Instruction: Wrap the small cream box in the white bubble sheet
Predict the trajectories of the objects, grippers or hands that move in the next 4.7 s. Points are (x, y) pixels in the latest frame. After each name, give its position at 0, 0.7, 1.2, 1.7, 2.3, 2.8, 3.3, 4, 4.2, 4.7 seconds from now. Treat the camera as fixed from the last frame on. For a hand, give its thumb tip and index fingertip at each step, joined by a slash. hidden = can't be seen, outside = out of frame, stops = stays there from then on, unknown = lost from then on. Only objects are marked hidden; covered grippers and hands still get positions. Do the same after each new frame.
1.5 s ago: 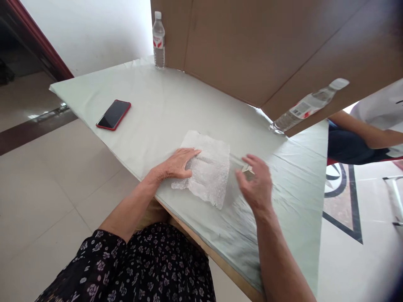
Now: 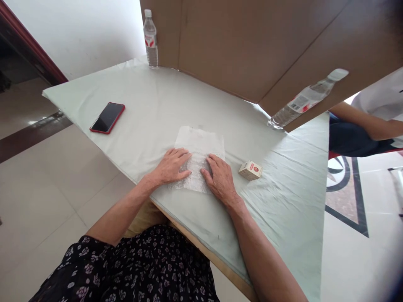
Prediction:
small cream box with red print: (250, 171) (249, 171) (246, 170) (207, 153) (198, 155) (198, 156) (197, 157) stops
white bubble wrap sheet: (198, 160) (198, 160) (198, 160) (198, 160) (198, 160) (198, 160) (198, 160) (196, 160) (198, 157) (200, 150)
left hand: (188, 171)/(192, 156) (187, 176)/(191, 155) (186, 177)/(190, 162) (187, 176)/(190, 156) (186, 176)/(191, 154) (186, 176)/(191, 154) (186, 176)/(192, 154) (187, 181)/(193, 160) (192, 187)/(196, 168) (197, 151)/(193, 153)
right hand: (203, 169)/(203, 158) (251, 166)/(252, 160) (245, 172)/(248, 165) (211, 155)/(212, 148) (206, 160)/(203, 150) (204, 160)/(203, 150) (204, 162)/(201, 152) (206, 187)/(201, 188) (211, 173)/(206, 175) (211, 151)/(210, 153)

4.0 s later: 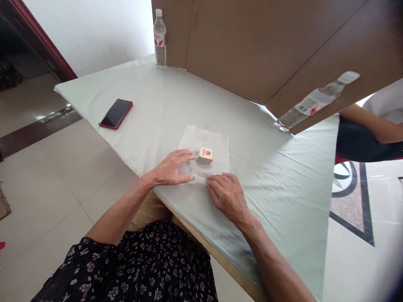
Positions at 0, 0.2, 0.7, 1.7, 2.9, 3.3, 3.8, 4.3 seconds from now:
white bubble wrap sheet: (204, 157) (205, 154) (206, 148) (205, 161) (203, 164) (204, 158) (205, 152) (207, 154)
left hand: (192, 178)/(198, 158) (197, 184)/(202, 166) (203, 149)/(199, 151) (193, 172)/(191, 171) (187, 187)/(192, 168) (188, 179)/(192, 173) (203, 157)/(198, 159) (202, 158)/(198, 160)
right hand: (210, 185)/(205, 186) (216, 172)/(211, 173) (217, 149)/(216, 152) (212, 161)/(212, 153) (210, 180)/(213, 162) (216, 183)/(210, 183) (216, 157)/(215, 159) (214, 158)/(213, 162)

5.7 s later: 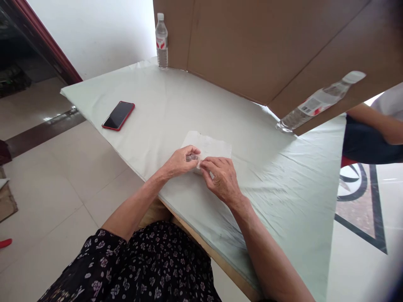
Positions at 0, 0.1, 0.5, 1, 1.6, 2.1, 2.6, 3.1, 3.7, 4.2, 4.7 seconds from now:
left hand: (197, 161)/(199, 155) (196, 160)/(199, 156) (195, 157)/(192, 154) (179, 155)/(173, 150) (185, 160)/(176, 161) (189, 160)/(185, 162) (189, 159)/(185, 159) (197, 158)/(198, 160) (199, 167)/(204, 169) stops
right hand: (204, 168)/(200, 167) (204, 168)/(199, 166) (203, 167)/(199, 166) (203, 167)/(198, 165) (206, 168)/(197, 167) (205, 168)/(197, 166) (205, 168)/(196, 166) (203, 168)/(200, 170) (208, 170)/(202, 170) (216, 160)/(208, 154) (225, 151)/(221, 155)

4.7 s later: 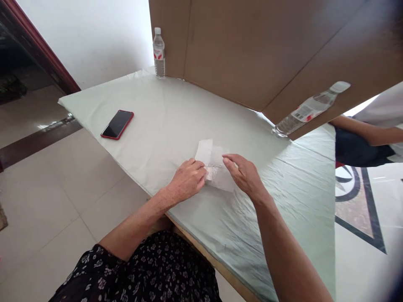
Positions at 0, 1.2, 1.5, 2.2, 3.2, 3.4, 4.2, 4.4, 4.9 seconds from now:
white bubble wrap sheet: (213, 165) (217, 165) (216, 163) (210, 159) stops
left hand: (202, 175)/(204, 177) (202, 176)/(208, 175) (202, 175)/(206, 178) (202, 175)/(207, 175) (202, 174)/(205, 172) (203, 174)/(206, 172) (203, 174)/(209, 170) (203, 174)/(209, 171) (203, 174)/(209, 168)
right hand: (225, 159)/(221, 162) (218, 173)/(219, 173) (217, 170)/(219, 166) (208, 164)/(212, 154) (217, 157)/(210, 149) (215, 154)/(210, 157) (213, 148)/(218, 146) (208, 148)/(212, 146) (209, 144)/(213, 146)

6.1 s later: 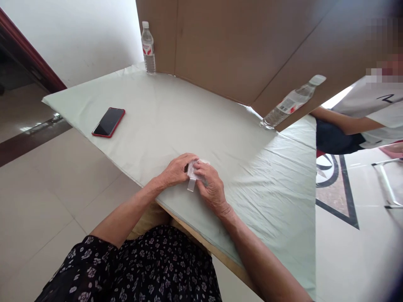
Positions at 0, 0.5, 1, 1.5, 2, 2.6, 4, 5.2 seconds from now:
white bubble wrap sheet: (195, 172) (198, 163) (196, 160) (196, 162) (196, 164) (194, 163) (198, 162) (196, 161)
left hand: (192, 172)/(200, 160) (193, 158)/(188, 163) (194, 161)/(197, 150) (193, 163)/(193, 149) (191, 163)/(195, 149) (194, 156)/(197, 153) (190, 166)/(191, 143) (191, 167)/(192, 145)
right hand: (199, 178)/(193, 174) (193, 168)/(196, 152) (196, 161)/(201, 146) (198, 160)/(201, 149) (196, 143)/(198, 138) (198, 160)/(195, 158) (194, 172)/(204, 148) (203, 162)/(201, 157)

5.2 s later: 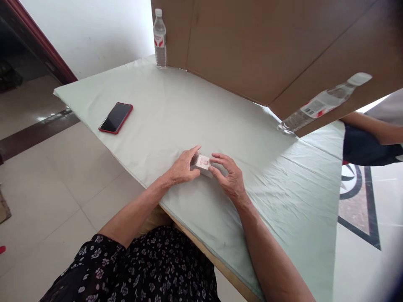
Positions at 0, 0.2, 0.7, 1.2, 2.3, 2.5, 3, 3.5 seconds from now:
small cream box with red print: (203, 164) (202, 164) (203, 164) (205, 170) (206, 170) (207, 169) (206, 170) (210, 173)
left hand: (197, 171)/(200, 147) (196, 170)/(200, 147) (200, 169)/(202, 149) (205, 170)/(205, 151) (205, 178)/(208, 160) (205, 178)/(208, 160) (206, 178)/(208, 158) (207, 174)/(206, 158)
right hand: (210, 167)/(209, 161) (207, 165)/(206, 159) (209, 158)/(207, 160) (216, 148)/(215, 151) (230, 142)/(227, 143) (222, 158)/(224, 155) (209, 169)/(213, 169) (218, 166)/(214, 170)

